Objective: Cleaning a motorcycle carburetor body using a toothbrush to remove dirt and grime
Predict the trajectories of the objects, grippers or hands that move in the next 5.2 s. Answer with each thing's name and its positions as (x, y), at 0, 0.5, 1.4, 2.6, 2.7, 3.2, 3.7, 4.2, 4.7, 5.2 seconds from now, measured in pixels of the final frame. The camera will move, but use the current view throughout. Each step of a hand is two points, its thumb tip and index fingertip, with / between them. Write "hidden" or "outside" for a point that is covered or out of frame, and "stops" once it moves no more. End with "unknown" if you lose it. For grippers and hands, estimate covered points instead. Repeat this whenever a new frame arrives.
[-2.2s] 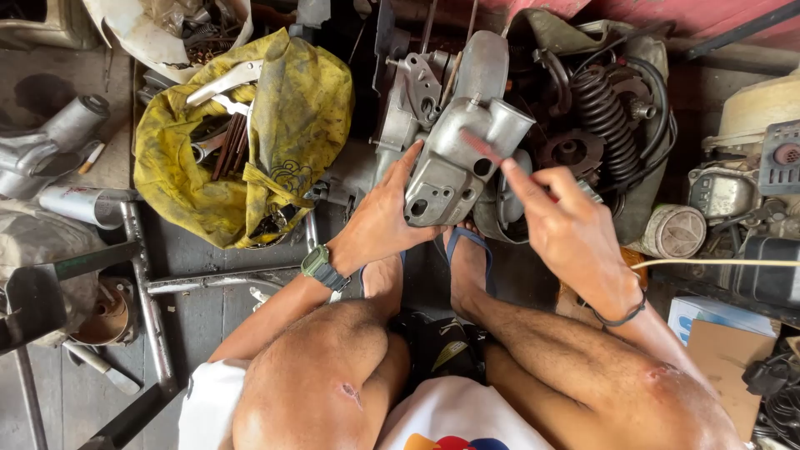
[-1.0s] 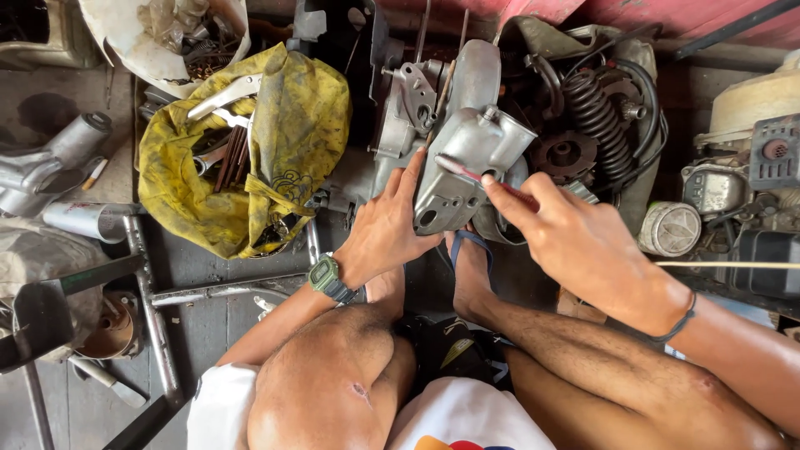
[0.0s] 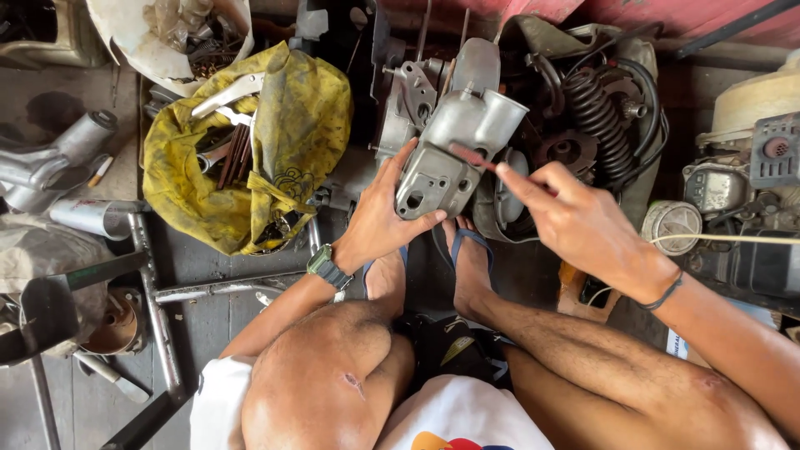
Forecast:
red toothbrush: (492, 166) (468, 160) (485, 157) (491, 173) (500, 179) (527, 137) (498, 155) (485, 157) (487, 138) (494, 130)
right hand: (540, 202)/(504, 166) (518, 201)/(478, 163) (553, 190)/(494, 158) (570, 222)/(506, 172) (582, 225)/(521, 178) (586, 177)/(538, 136) (553, 189)/(508, 153) (540, 194)/(495, 156) (538, 170)/(488, 130) (548, 170)/(510, 137)

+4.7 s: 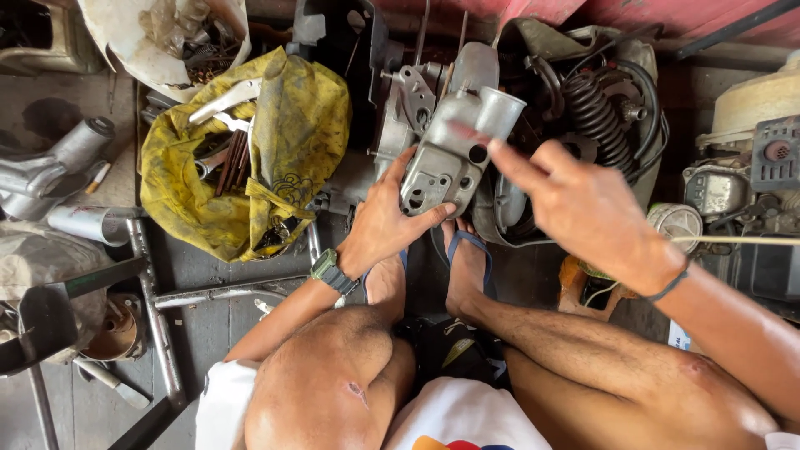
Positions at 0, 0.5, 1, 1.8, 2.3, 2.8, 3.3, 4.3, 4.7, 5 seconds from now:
red toothbrush: (489, 143) (496, 134) (489, 133) (488, 136) (476, 147) (478, 148) (487, 125) (626, 287) (654, 319) (623, 291)
left hand: (446, 212)/(414, 150) (444, 211)/(410, 149) (448, 206)/(410, 148) (448, 203)/(410, 145) (449, 204)/(410, 144) (448, 205)/(409, 146) (446, 211)/(410, 146) (457, 219)/(429, 158) stops
right hand: (541, 173)/(490, 135) (551, 173)/(512, 141) (535, 169)/(483, 133) (546, 171)/(496, 135) (536, 181)/(483, 153) (530, 179)/(479, 149) (537, 165)/(491, 120) (763, 411)/(763, 393) (639, 311)/(631, 302) (594, 293)/(632, 295)

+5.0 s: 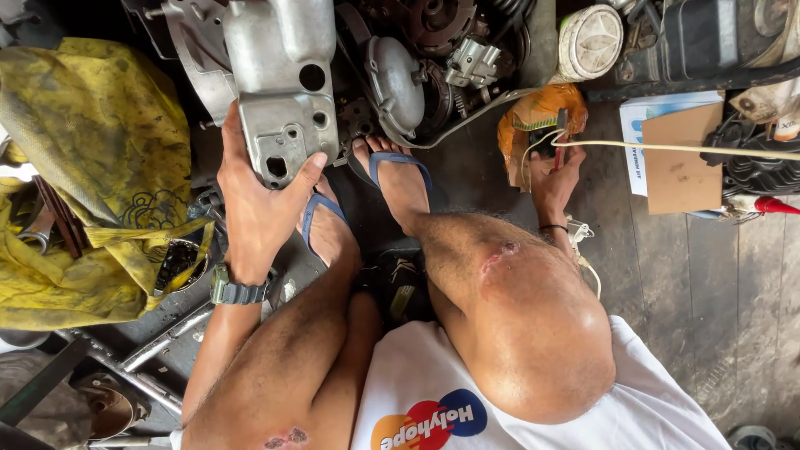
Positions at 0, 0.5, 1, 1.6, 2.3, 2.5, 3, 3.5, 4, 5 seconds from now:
red toothbrush: (561, 141) (543, 131) (536, 127) (540, 143) (544, 156) (542, 158) (548, 169) (545, 172) (547, 175) (554, 181)
right hand: (534, 156)/(571, 142) (545, 147)/(556, 125) (545, 135)/(554, 133) (524, 144)/(566, 129) (526, 163)/(571, 142) (528, 165)/(567, 147) (534, 173)/(562, 152) (537, 182)/(544, 182) (534, 181)/(574, 154) (547, 190)/(580, 163)

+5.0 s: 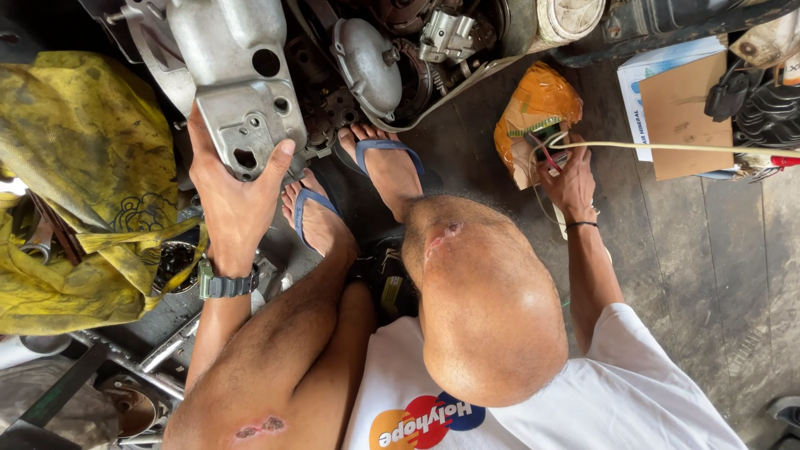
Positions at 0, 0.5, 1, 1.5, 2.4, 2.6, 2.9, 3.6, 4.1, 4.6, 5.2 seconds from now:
red toothbrush: (549, 156) (550, 153) (544, 163) (424, 196) (561, 62) (588, 35) (341, 16) (285, 42) (271, 49) (281, 83) (264, 74)
silver metal carburetor housing: (239, 72) (237, 72) (264, 71) (258, 76) (253, 83) (255, 84) (253, 83) (260, 86) (263, 84) (257, 82) (251, 85)
left hand: (290, 146)/(209, 91) (292, 143)/(206, 90) (301, 149)/(211, 92) (295, 154)/(206, 101) (290, 163)/(202, 105) (287, 161)/(211, 107) (287, 166)/(205, 109) (293, 175)/(207, 110) (299, 171)/(211, 112) (295, 170)/(210, 110) (288, 172)/(206, 111)
right hand: (543, 166)/(574, 135) (543, 171)/(581, 148) (438, 197)/(457, 156) (356, 315)/(305, 267) (370, 307)/(308, 251) (557, 122)/(517, 99) (407, 18)/outside (345, 45)/(273, 36) (332, 63)/(266, 35) (364, 91)/(295, 78) (355, 74)/(284, 61)

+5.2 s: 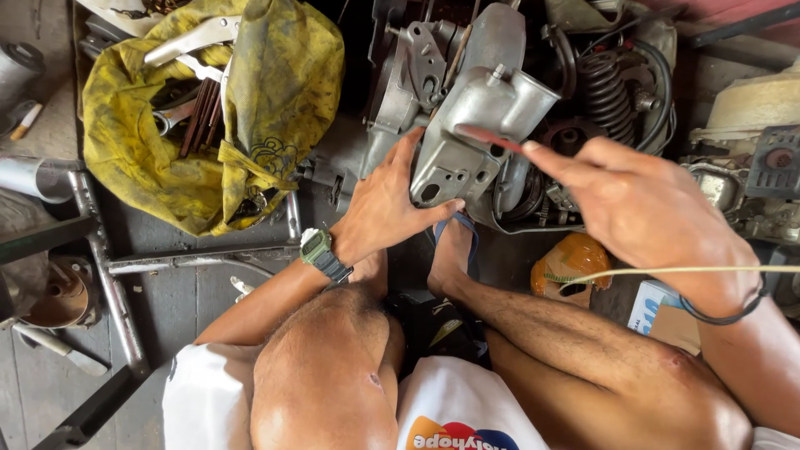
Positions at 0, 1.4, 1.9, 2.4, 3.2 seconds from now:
red toothbrush: (512, 146) (516, 141) (547, 94) (547, 93) (510, 135)
right hand: (582, 192)/(537, 150) (564, 178)/(525, 138) (611, 149)/(565, 91) (613, 150)/(570, 80) (561, 171)/(516, 126)

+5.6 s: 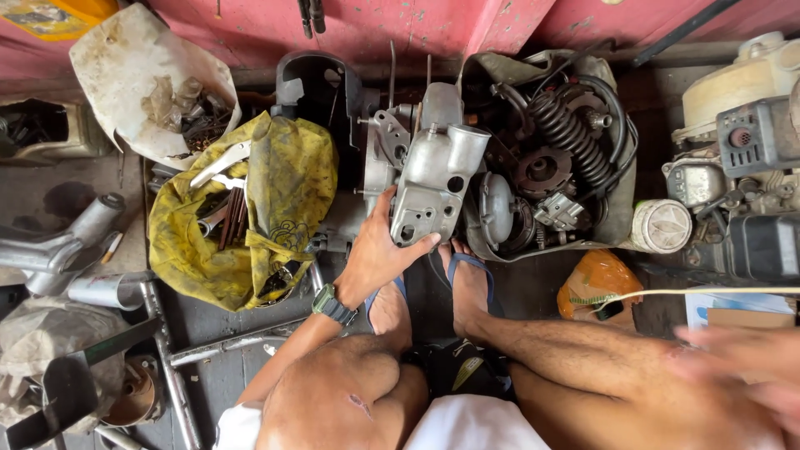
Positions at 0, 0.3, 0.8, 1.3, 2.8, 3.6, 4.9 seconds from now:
red toothbrush: hidden (555, 118) (484, 161) (475, 179) (476, 191) stops
right hand: (678, 290)/(652, 239) (572, 191)/(549, 148) (521, 187)/(486, 164) (511, 202)/(473, 186) (521, 216)/(485, 191) stops

